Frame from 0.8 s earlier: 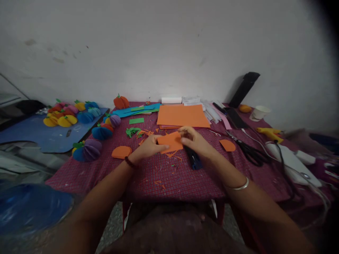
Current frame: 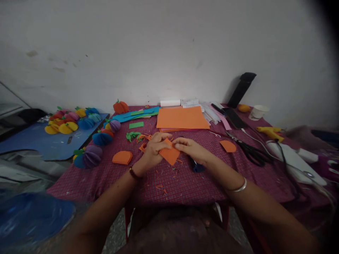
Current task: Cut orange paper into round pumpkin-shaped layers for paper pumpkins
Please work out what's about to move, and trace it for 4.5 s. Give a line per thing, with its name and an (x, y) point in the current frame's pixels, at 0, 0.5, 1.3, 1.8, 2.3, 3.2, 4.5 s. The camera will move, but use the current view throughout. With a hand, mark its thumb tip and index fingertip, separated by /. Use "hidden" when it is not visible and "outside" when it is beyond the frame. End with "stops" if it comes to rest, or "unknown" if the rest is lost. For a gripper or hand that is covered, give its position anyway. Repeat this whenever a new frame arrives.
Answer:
stack of orange paper rectangles: (170, 152) (171, 141) (169, 151) (171, 150) (172, 144) (174, 143) (176, 148)
left hand: (170, 149)/(173, 150) (173, 147)/(172, 142) (167, 156)/(170, 148) (168, 152)/(166, 155) (168, 146)/(163, 150) (174, 151)/(171, 153) (173, 150)/(176, 146)
right hand: (174, 146)/(174, 147) (174, 147)/(173, 142) (175, 153)/(170, 149) (175, 152)/(176, 155) (175, 146)/(178, 149) (175, 146)/(176, 147) (177, 148)/(178, 151)

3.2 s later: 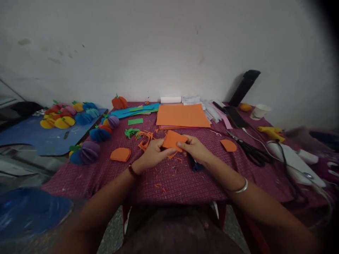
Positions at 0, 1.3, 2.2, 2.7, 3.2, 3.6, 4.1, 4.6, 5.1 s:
stack of orange paper rectangles: (174, 140) (176, 145) (177, 146) (171, 146) (179, 135) (172, 142) (171, 140) (170, 142) (169, 143)
rounded orange paper template: (229, 145) (229, 145) (229, 145) (229, 145) (229, 145) (229, 145) (229, 145) (213, 134) (174, 143)
left hand: (174, 149)/(171, 150) (174, 148)/(176, 144) (172, 144)/(173, 149) (170, 141)/(167, 149) (172, 149)/(172, 140) (169, 136)/(173, 151) (171, 140)/(169, 145) (171, 145)/(170, 146) (169, 147)/(172, 147)
right hand: (176, 144)/(177, 144) (178, 146)/(178, 149) (176, 147)/(178, 151) (175, 149)/(177, 148) (185, 137)/(186, 139) (182, 144)/(178, 145) (230, 135)/(233, 133) (215, 136)/(216, 135) (178, 145)/(180, 146)

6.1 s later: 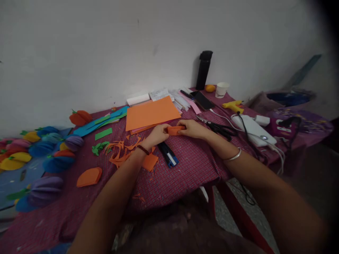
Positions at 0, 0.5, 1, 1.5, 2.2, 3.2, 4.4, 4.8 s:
left hand: (167, 136)/(173, 132) (170, 133)/(171, 133) (169, 133)/(170, 133) (169, 133)/(171, 133) (169, 133)/(170, 134) (170, 125)/(169, 134) (171, 132)/(170, 134) (170, 133)/(171, 134)
right hand: (180, 132)/(178, 130) (181, 123)/(181, 125) (184, 126)/(182, 123) (184, 129)/(181, 126) (181, 128)/(180, 129) (181, 128)/(180, 130) (181, 132)/(182, 132) (181, 128)/(181, 130)

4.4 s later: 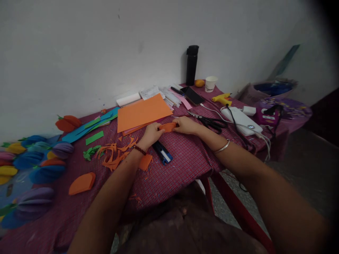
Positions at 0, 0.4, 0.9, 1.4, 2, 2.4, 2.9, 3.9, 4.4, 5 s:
stack of orange paper rectangles: (168, 127) (167, 127) (167, 123) (170, 120) (169, 118) (168, 124) (168, 129) stops
left hand: (163, 130)/(163, 133) (163, 131)/(163, 132) (165, 124)/(161, 128) (166, 120)/(162, 127) (166, 119)/(161, 127) (168, 126)/(163, 131) (165, 133)/(161, 137) (165, 135)/(164, 136) (158, 134)/(163, 132) (161, 124)/(162, 130)
right hand: (174, 129)/(174, 129) (172, 126)/(173, 127) (171, 125)/(172, 126) (179, 113)/(175, 120) (173, 116)/(175, 107) (175, 122)/(175, 125) (175, 128)/(175, 130) (176, 128)/(171, 120) (175, 129)/(176, 129) (174, 129)/(175, 129)

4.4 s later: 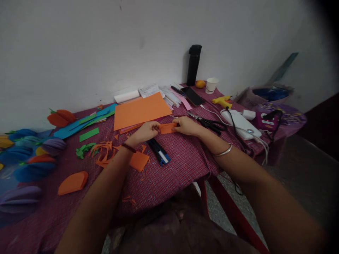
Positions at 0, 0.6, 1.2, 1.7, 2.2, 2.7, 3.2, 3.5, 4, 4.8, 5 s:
stack of orange paper rectangles: (167, 128) (167, 128) (167, 128) (167, 129) (167, 129) (167, 128) (166, 126) (161, 117) (121, 143) (123, 158) (122, 161)
rounded orange paper template: hidden hidden hidden hidden hidden hidden hidden (160, 118) (121, 144) (123, 160) (122, 163)
left hand: (157, 134)/(162, 132) (160, 124)/(160, 130) (161, 128)/(161, 132) (160, 130)/(161, 132) (160, 129)/(160, 131) (164, 132)/(161, 132) (163, 129)/(160, 131) (149, 110)/(152, 120) (128, 146)/(131, 161) unknown
right hand: (174, 130)/(175, 130) (173, 130)/(174, 130) (173, 130)/(173, 130) (173, 130)/(174, 130) (173, 130)/(174, 130) (173, 130)/(175, 130) (171, 129)/(172, 129) (163, 122)/(167, 123) (125, 152)/(130, 150) (129, 170)/(131, 168) (129, 171)/(132, 169)

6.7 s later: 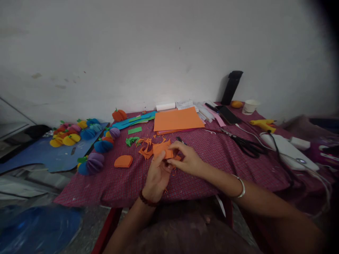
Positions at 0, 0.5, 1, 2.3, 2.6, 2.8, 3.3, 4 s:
stack of orange paper rectangles: (163, 150) (163, 150) (161, 151) (134, 131) (139, 131) (150, 126) (162, 112) (167, 116)
rounded orange paper template: (163, 150) (163, 151) (161, 152) (134, 132) (140, 133) (150, 127) (163, 114) (168, 119)
large black scissors: (245, 145) (245, 145) (245, 145) hidden (260, 136) (233, 130) (192, 147) (191, 146)
left hand: (166, 152)/(167, 149) (165, 152)/(166, 150) (166, 153)/(164, 152) (141, 133)/(135, 132) (146, 132)/(141, 133) (157, 127)/(152, 128) (174, 115)/(168, 116) (178, 119)/(173, 120)

